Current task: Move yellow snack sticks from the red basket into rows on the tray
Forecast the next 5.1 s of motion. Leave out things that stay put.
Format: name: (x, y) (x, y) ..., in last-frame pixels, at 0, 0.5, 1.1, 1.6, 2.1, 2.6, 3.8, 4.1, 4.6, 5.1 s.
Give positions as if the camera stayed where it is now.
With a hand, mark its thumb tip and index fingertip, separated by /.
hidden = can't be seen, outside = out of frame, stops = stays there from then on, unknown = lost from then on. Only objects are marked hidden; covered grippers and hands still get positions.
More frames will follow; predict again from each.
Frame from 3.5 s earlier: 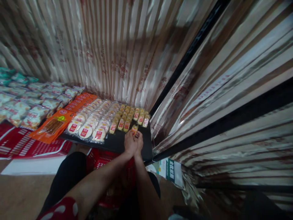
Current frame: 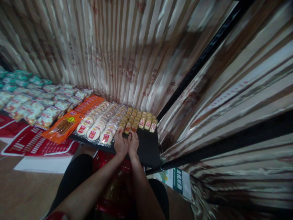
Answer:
left hand: (123, 138)/(124, 131) (122, 135)/(120, 130) (123, 136)/(122, 130) (122, 135)/(121, 129) (122, 137)/(123, 130) (121, 145)/(124, 139) (126, 130)/(124, 120) (126, 128)/(125, 120) (128, 125)/(127, 119) (131, 121)/(131, 116)
right hand: (131, 136)/(128, 131) (124, 136)/(123, 131) (125, 137)/(123, 132) (124, 135)/(122, 130) (124, 136)/(122, 131) (127, 143)/(124, 138) (133, 127)/(138, 122) (131, 127)/(137, 122) (131, 125)/(134, 120) (134, 122)/(135, 118)

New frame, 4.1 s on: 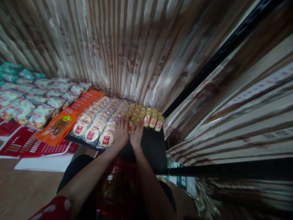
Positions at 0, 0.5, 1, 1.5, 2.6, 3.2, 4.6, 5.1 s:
left hand: (128, 128)/(127, 118) (130, 124)/(130, 117) (134, 119)/(134, 114) (137, 116)/(137, 110) (117, 145)/(117, 135) (101, 141)/(100, 131) (104, 179)/(111, 166) (109, 182)/(111, 176)
right hand: (134, 126)/(141, 120) (134, 124)/(138, 118) (137, 121)/(138, 116) (141, 118)/(141, 112) (125, 142)/(126, 132) (104, 143)/(105, 133) (101, 176)/(103, 160) (119, 190)/(119, 182)

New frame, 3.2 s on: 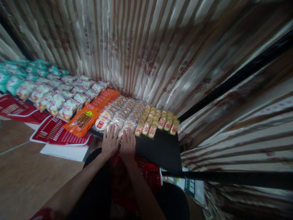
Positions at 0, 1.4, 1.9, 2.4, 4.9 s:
left hand: (119, 138)/(119, 128) (120, 172)/(127, 162) (123, 176)/(124, 171) (131, 181)/(132, 176) (130, 178)/(128, 176)
right hand: (123, 139)/(124, 131) (119, 169)/(120, 155) (133, 185)/(131, 178) unknown

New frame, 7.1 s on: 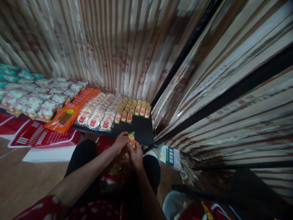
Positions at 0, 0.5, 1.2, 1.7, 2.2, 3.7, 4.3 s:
yellow snack stick packet with red label: (132, 141) (137, 132) (137, 128) (138, 125) (139, 121) (138, 113) (137, 114)
left hand: (130, 140)/(128, 133) (137, 131)/(136, 128) (135, 130)/(135, 124) (135, 128)/(137, 124) (138, 124)/(139, 122) (138, 119)/(138, 116) (138, 119)/(138, 116)
right hand: (131, 143)/(131, 140) (135, 135)/(137, 132) (136, 130)/(138, 128) (137, 128)/(139, 126) (139, 124)/(139, 122) (138, 118)/(140, 115) (138, 119)/(138, 116)

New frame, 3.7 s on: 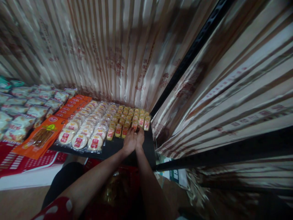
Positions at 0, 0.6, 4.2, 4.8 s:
left hand: (135, 134)/(135, 129) (135, 134)/(135, 129) (103, 190)/(105, 186) (108, 192)/(109, 185)

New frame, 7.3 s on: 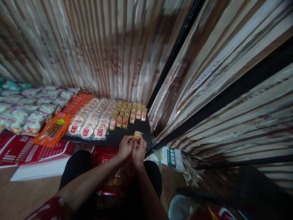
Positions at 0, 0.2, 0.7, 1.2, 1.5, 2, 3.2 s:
yellow snack stick packet with red label: (136, 137) (137, 134) (140, 125) (139, 118) stops
left hand: (130, 141)/(134, 138) (132, 138)/(135, 135) (137, 129)/(138, 126) (140, 125)/(143, 121) (139, 125)/(143, 121) (140, 125)/(143, 120) (136, 137)/(139, 135)
right hand: (136, 143)/(139, 136) (137, 139)/(140, 133) (139, 130)/(142, 124) (139, 125)/(141, 119) (139, 126)/(142, 119) (138, 126)/(139, 120) (137, 136)/(135, 131)

